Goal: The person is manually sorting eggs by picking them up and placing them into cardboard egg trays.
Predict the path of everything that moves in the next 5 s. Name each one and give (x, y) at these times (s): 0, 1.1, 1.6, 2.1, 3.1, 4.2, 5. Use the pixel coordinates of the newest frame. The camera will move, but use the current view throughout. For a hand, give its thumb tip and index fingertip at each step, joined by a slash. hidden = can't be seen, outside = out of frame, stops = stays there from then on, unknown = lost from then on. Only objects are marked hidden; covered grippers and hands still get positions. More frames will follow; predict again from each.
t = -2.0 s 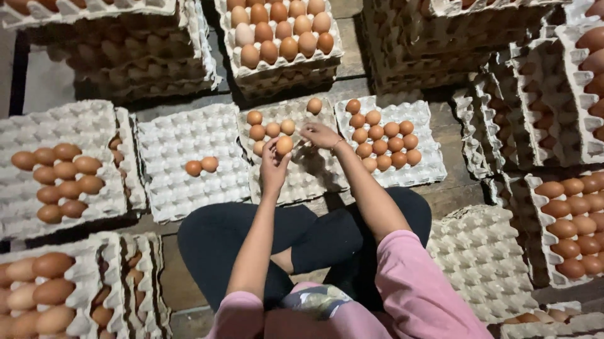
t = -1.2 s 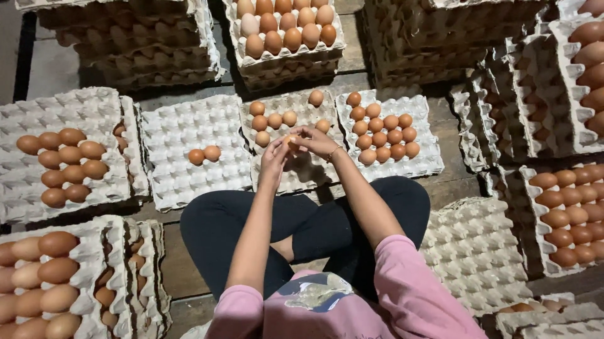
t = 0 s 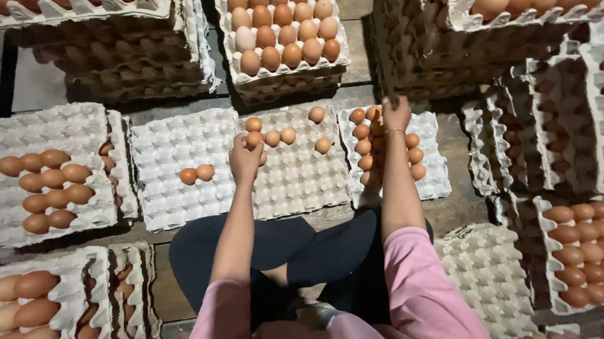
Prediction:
reddish brown egg: (254, 139) (309, 173) (334, 148) (394, 128) stops
pale tan egg: (261, 158) (261, 158) (261, 158) (255, 161) (261, 149) (375, 194) (367, 176)
tan egg: (323, 145) (323, 145) (323, 145) (323, 145) (318, 144) (399, 191) (386, 191)
left hand: (262, 144)/(247, 137) (295, 165)/(304, 167) (304, 179)/(295, 153) (260, 163)/(248, 155) (263, 156)/(255, 145) (381, 205)/(379, 184) (372, 206)/(378, 193)
right hand: (385, 97)/(392, 95) (313, 188)/(309, 157) (332, 149)/(332, 138) (390, 127)/(395, 123) (315, 148)/(317, 134) (399, 198)/(407, 183) (383, 198)/(392, 187)

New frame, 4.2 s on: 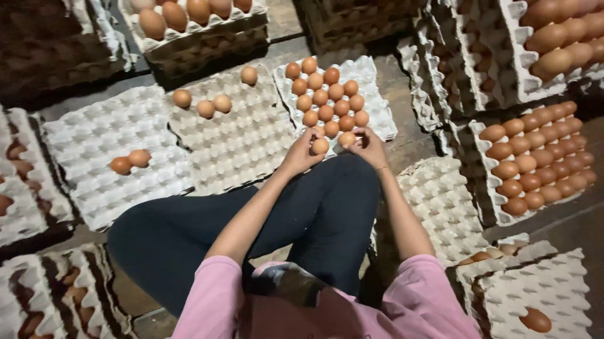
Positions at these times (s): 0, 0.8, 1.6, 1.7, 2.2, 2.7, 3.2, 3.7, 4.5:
pale tan egg: (320, 146) (312, 131) (318, 148) stops
tan egg: (347, 140) (333, 141) stops
light brown egg: (206, 108) (206, 108) (206, 108) (206, 108) (199, 104) (193, 124) (198, 140) (192, 144) (192, 138)
pinkish brown egg: (249, 74) (249, 74) (249, 74) (249, 74) (248, 71) (258, 93) (263, 104) (367, 102) (344, 69)
left hand: (328, 156)/(321, 135) (321, 159)/(324, 145) (193, 116)/(181, 101) (195, 116)/(183, 100) (207, 112)/(194, 99) (192, 131)/(190, 116) (187, 143)/(193, 136) (180, 146)/(190, 145) (184, 141)/(187, 139)
right hand: (346, 147)/(352, 130) (330, 149)/(335, 136) (275, 99)/(272, 80) (255, 84)/(258, 70) (239, 76)/(248, 61) (261, 104)/(252, 80) (264, 119)/(265, 91) (361, 105)/(371, 92) (341, 74)/(346, 64)

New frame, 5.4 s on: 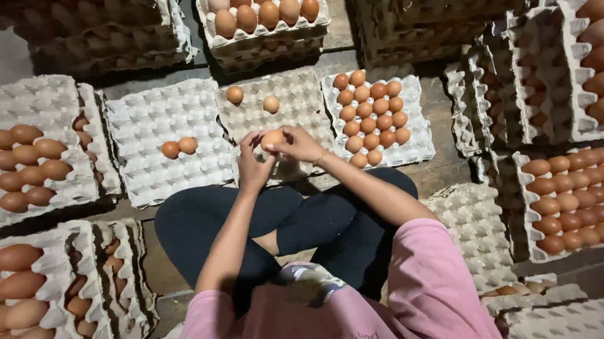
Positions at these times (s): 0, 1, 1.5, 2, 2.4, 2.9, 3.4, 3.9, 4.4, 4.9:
light brown egg: (272, 140) (410, 107) stops
pale tan egg: (271, 105) (271, 105) (271, 105) (271, 105) (271, 105) (288, 131) (403, 99) (405, 91) stops
orange-brown egg: (235, 94) (235, 94) (235, 94) (236, 94) (229, 98) (244, 137) (245, 142) (243, 139) (250, 134) (267, 144)
left hand: (275, 150)/(255, 132) (273, 151)/(253, 128) (272, 150)/(256, 130) (245, 105)/(231, 87) (239, 102)/(227, 91) (235, 136)/(245, 133) (234, 140)/(248, 138) (232, 138)/(244, 135) (249, 138)/(243, 125) (275, 154)/(255, 130)
right hand: (270, 147)/(273, 139) (408, 108)/(418, 95) (313, 104)/(314, 87) (271, 109)/(267, 97) (275, 96)/(266, 92) (296, 125)/(287, 112) (399, 101)/(413, 90) (397, 97)/(407, 84) (391, 87)/(400, 65) (266, 145)/(268, 136)

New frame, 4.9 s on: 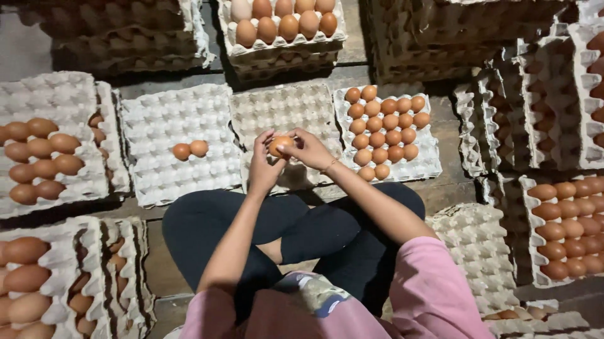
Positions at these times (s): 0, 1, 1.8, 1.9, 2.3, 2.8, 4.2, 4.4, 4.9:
orange-brown egg: (281, 146) (301, 147) (296, 147) (298, 143) (293, 146) (302, 140) (425, 134) stops
left hand: (287, 156)/(271, 132) (298, 160)/(289, 139) (296, 159)/(287, 139) (291, 155)/(285, 138) (286, 149)/(287, 141) (297, 155)/(280, 129) (263, 148)/(238, 152) (258, 149)/(236, 153) (249, 148)/(245, 144)
right hand: (280, 147)/(282, 138) (301, 155)/(303, 133) (297, 145)/(297, 141) (297, 151)/(299, 130) (292, 156)/(293, 131) (301, 142)/(303, 129) (361, 124)/(360, 120) (322, 143)/(331, 143) (329, 141)/(341, 129)

